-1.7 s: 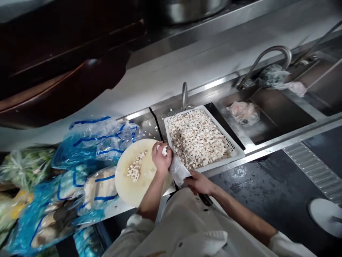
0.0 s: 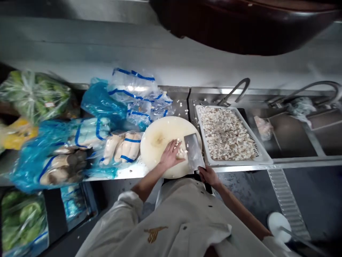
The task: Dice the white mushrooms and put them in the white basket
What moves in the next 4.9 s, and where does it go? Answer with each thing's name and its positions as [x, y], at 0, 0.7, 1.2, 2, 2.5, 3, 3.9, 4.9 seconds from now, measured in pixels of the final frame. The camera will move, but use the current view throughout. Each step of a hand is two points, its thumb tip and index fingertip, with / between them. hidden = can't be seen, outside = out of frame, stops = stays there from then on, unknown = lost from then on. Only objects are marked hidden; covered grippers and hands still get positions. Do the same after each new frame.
steel cleaver with black handle: [195, 155] [227, 132] [274, 131] [185, 148] [182, 143] [182, 141] [182, 148] [170, 143]
small pile of diced mushrooms: [181, 151] [219, 135] hidden hidden hidden hidden hidden hidden
large white mushroom: [111, 148] [111, 148] [111, 148] [111, 148] [117, 147] [130, 161] [171, 149] [168, 151]
left hand: [184, 158]/[181, 141] [222, 133]/[220, 132] [257, 140]/[257, 140] [116, 151]/[108, 149] [123, 152]/[116, 150] [135, 159]/[128, 148] [173, 159]/[170, 148] [171, 157]/[169, 147]
right hand: [197, 165]/[201, 171] [227, 150]/[227, 152] [268, 144]/[267, 149] [188, 157]/[191, 161] [185, 153]/[186, 155] [187, 152]/[186, 152] [192, 160]/[194, 164] [176, 150]/[178, 154]

